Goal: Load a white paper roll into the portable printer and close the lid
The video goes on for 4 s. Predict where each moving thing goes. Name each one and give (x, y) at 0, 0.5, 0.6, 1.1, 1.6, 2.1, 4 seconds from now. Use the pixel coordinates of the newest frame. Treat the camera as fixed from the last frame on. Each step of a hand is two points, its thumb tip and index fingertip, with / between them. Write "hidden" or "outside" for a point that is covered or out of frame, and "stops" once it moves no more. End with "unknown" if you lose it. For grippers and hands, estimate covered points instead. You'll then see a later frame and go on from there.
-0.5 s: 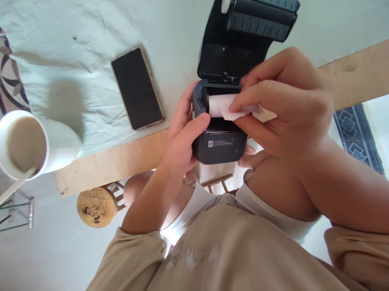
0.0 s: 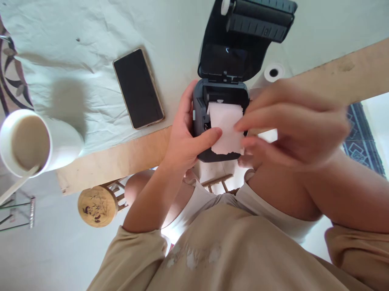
dark portable printer: (220, 118) (222, 117) (224, 118) (224, 119) (221, 109) stops
white paper roll with wide core: (225, 121) (228, 143) (231, 146) (228, 146) (225, 139) (218, 143) (354, 30)
left hand: (223, 126)/(207, 83) (225, 129)/(207, 84) (225, 132)/(206, 83) (198, 109)/(211, 94) (183, 92)/(222, 101) (185, 97)/(213, 96) (193, 98)/(219, 99)

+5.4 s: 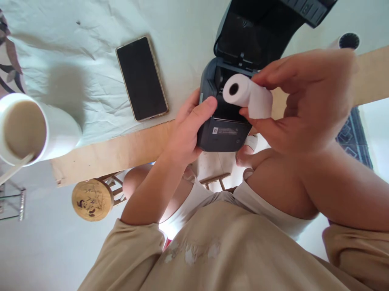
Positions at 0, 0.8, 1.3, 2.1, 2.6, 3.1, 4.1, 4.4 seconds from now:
dark portable printer: (225, 109) (230, 105) (233, 105) (230, 105) (232, 107) (236, 105) (225, 103) (226, 103)
white paper roll with narrow core: (246, 95) (233, 116) (232, 136) (228, 136) (224, 137) (237, 112) (346, 51) (276, 76)
left hand: (214, 94)/(226, 95) (226, 126)/(214, 79) (234, 122)/(220, 77) (201, 84)/(222, 82) (196, 88)/(217, 90) (222, 100)/(228, 88) (199, 93)/(215, 91) (204, 91)/(217, 96)
right hand: (252, 111)/(260, 86) (261, 131)/(253, 100) (255, 105)/(254, 63) (239, 116)/(244, 68) (241, 134)/(248, 72) (306, 80)/(281, 81) (327, 60)/(303, 50) (262, 98)/(272, 70)

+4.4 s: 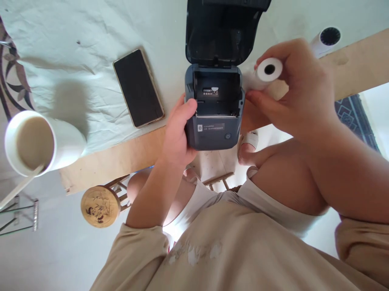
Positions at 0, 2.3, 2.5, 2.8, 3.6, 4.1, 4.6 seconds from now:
dark portable printer: (215, 105) (217, 103) (220, 104) (221, 106) (221, 107) (220, 108) (223, 106)
white paper roll with wide core: (324, 42) (220, 110) (224, 131) (222, 136) (222, 134) (217, 138) (226, 110)
left hand: (192, 96)/(206, 98) (221, 120)/(202, 79) (223, 120)/(203, 78) (216, 105)/(210, 91) (183, 95)/(211, 92) (185, 94)/(206, 96) (204, 100)/(213, 91)

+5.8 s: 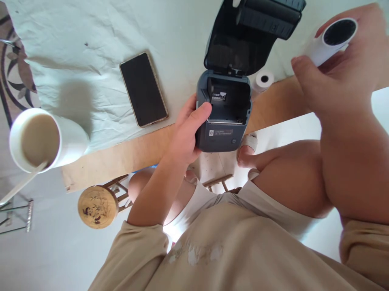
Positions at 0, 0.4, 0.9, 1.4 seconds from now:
white paper roll with narrow core: (261, 82) (261, 82) (281, 66) (242, 97)

